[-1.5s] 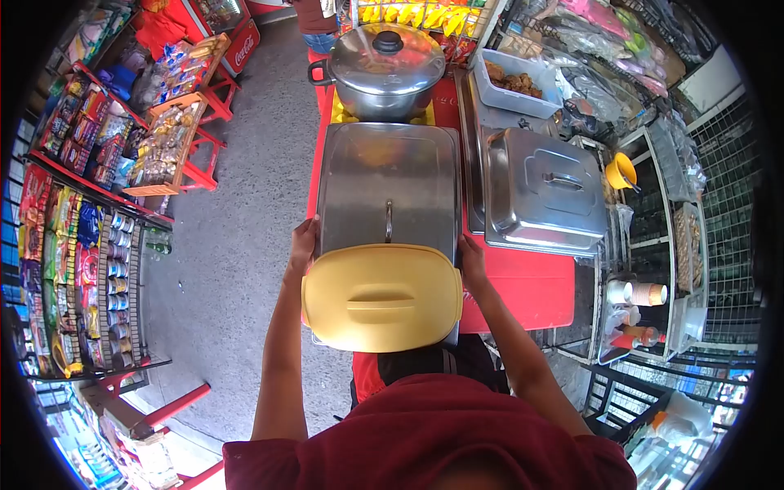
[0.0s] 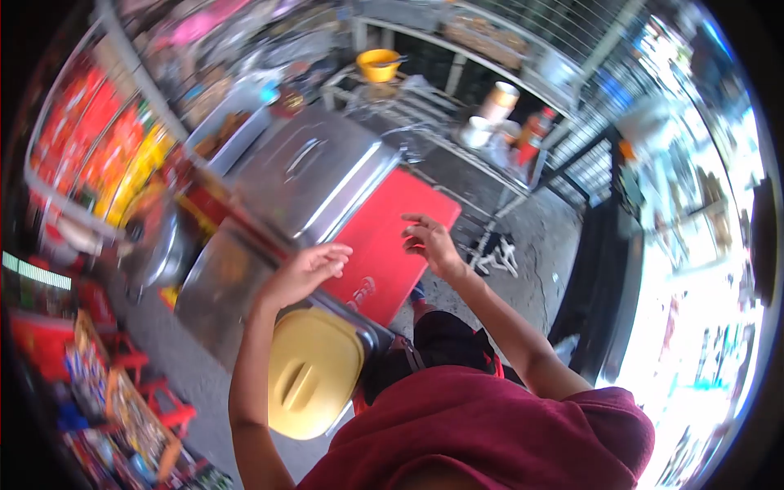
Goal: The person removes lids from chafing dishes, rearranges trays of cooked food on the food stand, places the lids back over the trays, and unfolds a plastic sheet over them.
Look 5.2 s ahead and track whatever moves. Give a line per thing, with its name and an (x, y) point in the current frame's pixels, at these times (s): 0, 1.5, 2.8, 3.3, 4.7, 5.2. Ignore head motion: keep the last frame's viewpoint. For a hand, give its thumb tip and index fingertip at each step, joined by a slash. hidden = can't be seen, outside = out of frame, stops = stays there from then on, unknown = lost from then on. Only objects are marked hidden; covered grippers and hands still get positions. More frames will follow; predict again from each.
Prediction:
left hand: (341, 264)/(350, 254) (583, 246)/(572, 258) (585, 264)/(569, 272) (566, 251)/(572, 241) (278, 220)/(263, 220) (269, 200)/(269, 211)
right hand: (413, 227)/(407, 216) (608, 273)/(603, 266) (604, 291)/(593, 284) (594, 264)/(581, 261) (365, 125)/(358, 117) (332, 123)/(333, 123)

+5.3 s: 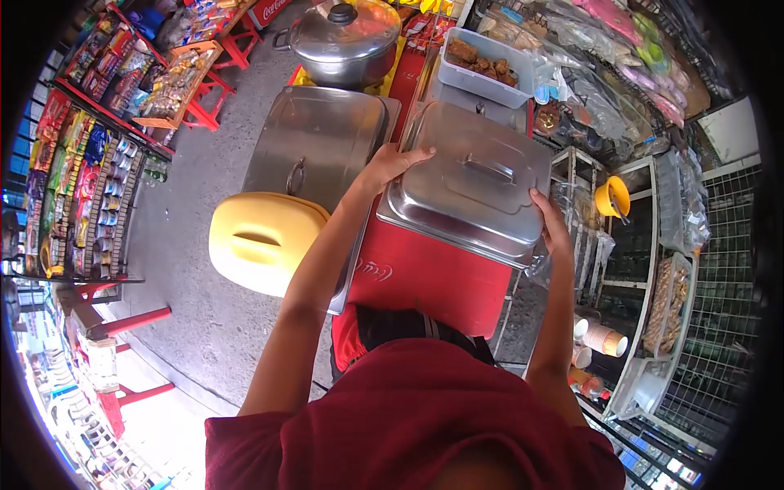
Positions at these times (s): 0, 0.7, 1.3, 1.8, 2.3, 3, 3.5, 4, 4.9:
small steel lid with bar handle: (473, 176) (460, 294) (439, 315) (439, 295) (500, 300) (426, 298) (423, 290) (426, 285) (415, 284)
steel tray of fried chicken: (456, 239) (457, 282) (439, 304) (436, 287) (420, 294) (428, 295) (429, 289) (424, 285) hidden
left hand: (431, 154)/(421, 157) (400, 306)/(373, 265) (390, 322)/(371, 290) (383, 295)/(364, 279) (351, 315)/(362, 311) (351, 317)/(363, 313) (351, 316)/(362, 315) (350, 316)/(359, 314) (206, 252)/(213, 234)
right hand: (537, 193)/(535, 191) (512, 326)/(530, 295) (483, 341)/(502, 315) (456, 307)/(475, 277) (534, 306)/(538, 292) (419, 307)/(423, 296) (420, 294)/(424, 284) (491, 281)/(500, 269) (340, 251)/(352, 239)

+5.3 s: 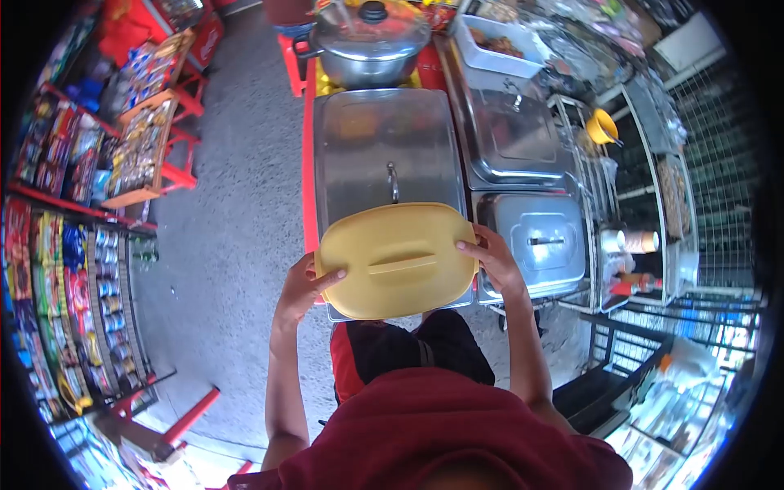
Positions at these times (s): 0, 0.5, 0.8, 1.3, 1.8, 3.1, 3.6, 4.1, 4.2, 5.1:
yellow lidded oval container: (397, 261) (481, 190) (525, 139) (524, 131) stops
large steel lid with ring handle: (390, 165) (390, 165) (390, 165) (390, 165) (390, 165) (444, 215) (430, 223) (404, 218) (397, 216) (422, 214)
left hand: (345, 271)/(334, 257) (449, 181)/(433, 173) (506, 121)/(489, 123) (498, 113)/(480, 111) (325, 195)/(322, 185) (320, 259)/(323, 242) (317, 266)/(321, 252) (316, 268)/(322, 259) (315, 269)/(321, 261) (329, 271)/(329, 257)
right hand: (460, 245)/(460, 230) (547, 177)/(537, 172) (576, 135)/(566, 133) (572, 126)/(564, 125) (449, 192)/(446, 180) (470, 186)/(457, 182) (456, 185)/(448, 181) (420, 186)/(418, 181) (412, 184)/(411, 179) (440, 177)/(436, 174)

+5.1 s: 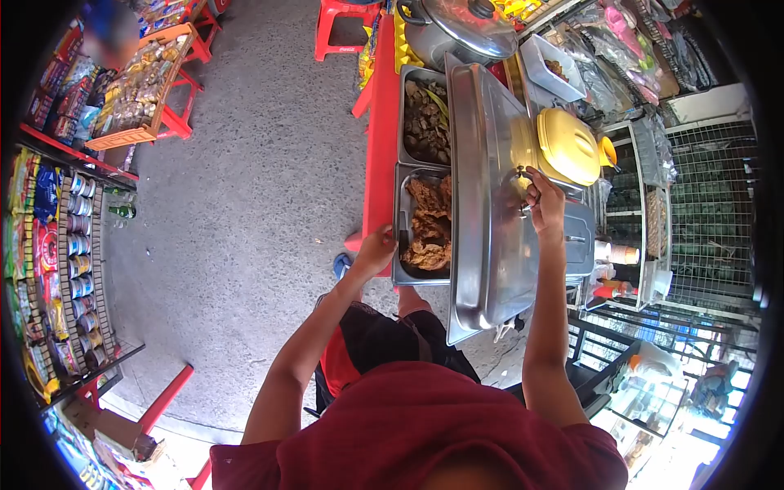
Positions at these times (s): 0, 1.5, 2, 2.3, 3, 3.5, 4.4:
small steel lid with bar handle: (578, 241) (578, 241) (578, 241) (578, 241) (577, 241) (616, 250) (595, 197)
large steel lid with ring handle: (496, 200) (457, 182) (456, 183) (461, 175) stops
left hand: (395, 242)/(392, 228) (377, 231)/(380, 231) (395, 218)/(391, 213) (391, 220)/(387, 209) (518, 197)/(517, 190) (564, 228)/(564, 221) (543, 230)/(537, 215)
right hand: (536, 173)/(528, 169) (481, 159)/(478, 152) (483, 160)/(481, 154) (520, 212)/(530, 196) (587, 244)/(588, 236) (625, 245)/(626, 243) (608, 196)/(607, 194)

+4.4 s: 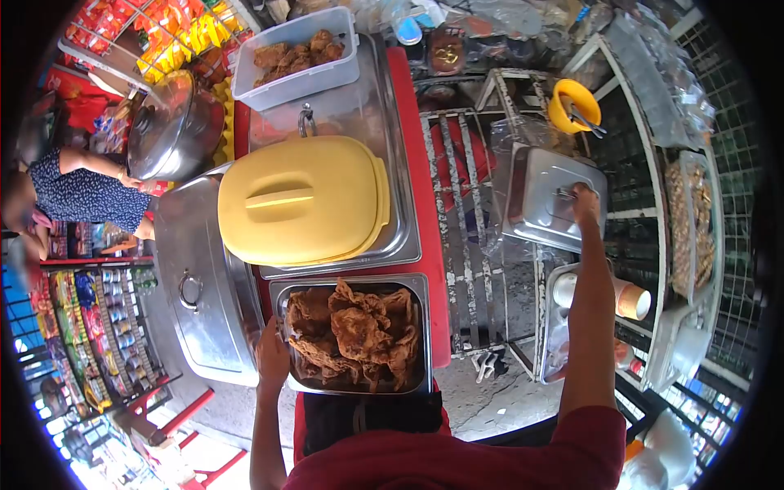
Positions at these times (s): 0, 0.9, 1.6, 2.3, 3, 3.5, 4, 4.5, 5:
yellow lidded oval container: (303, 202) (303, 202) (303, 202) (303, 202) (296, 202) (262, 140) (272, 35) (277, 43) (277, 43)
left hand: (277, 339)/(273, 318) (273, 339)/(272, 319) (279, 342)/(270, 314) (290, 339)/(274, 313) (223, 226)/(218, 211) (169, 170)/(189, 162) (204, 50)/(215, 56) (177, 109)/(190, 105) (275, 353)/(265, 325)
right hand: (576, 195)/(574, 191) (449, 308)/(442, 310) (451, 324)/(443, 319) (559, 209)/(568, 187) (358, 207)/(372, 190) (312, 106)/(335, 95) (320, 2)/(333, 10) (367, 20)/(373, 20) (424, 341)/(429, 328)

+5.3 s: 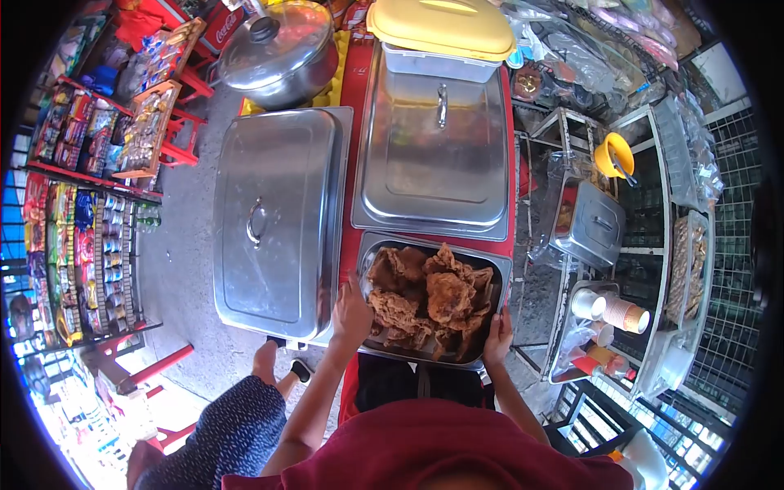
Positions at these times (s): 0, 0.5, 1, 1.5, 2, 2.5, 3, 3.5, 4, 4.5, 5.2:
large steel lid with ring handle: (276, 223) (276, 223) (276, 223) (276, 223) (276, 223) (258, 227) (195, 248) (171, 247) (167, 238) (169, 241) (173, 269)
steel tray of fried chicken: (431, 301) (446, 306) (438, 200) (441, 179) stops
steel tray of fried chicken: hidden hidden hidden hidden hidden hidden (311, 273) (311, 273) (311, 273) (309, 276) (387, 292)
left hand: (361, 304)/(350, 272) (361, 303)/(358, 281) (349, 186)/(345, 170) (355, 161)/(352, 149) (255, 222)/(243, 208) (245, 216)/(244, 206) (162, 248)/(165, 237) (139, 239)/(145, 231) (143, 226)/(148, 219) (142, 231)/(149, 224) (143, 262)/(150, 253)
right hand: (497, 317)/(502, 307) (524, 321)/(527, 311) (528, 205)/(529, 196) (526, 179)/(525, 171) (547, 203)/(547, 187) (353, 300)/(347, 292) (299, 221)/(319, 199) (355, 186)/(362, 184) (343, 190)/(350, 181) (337, 269)/(349, 260) (434, 308)/(436, 303)

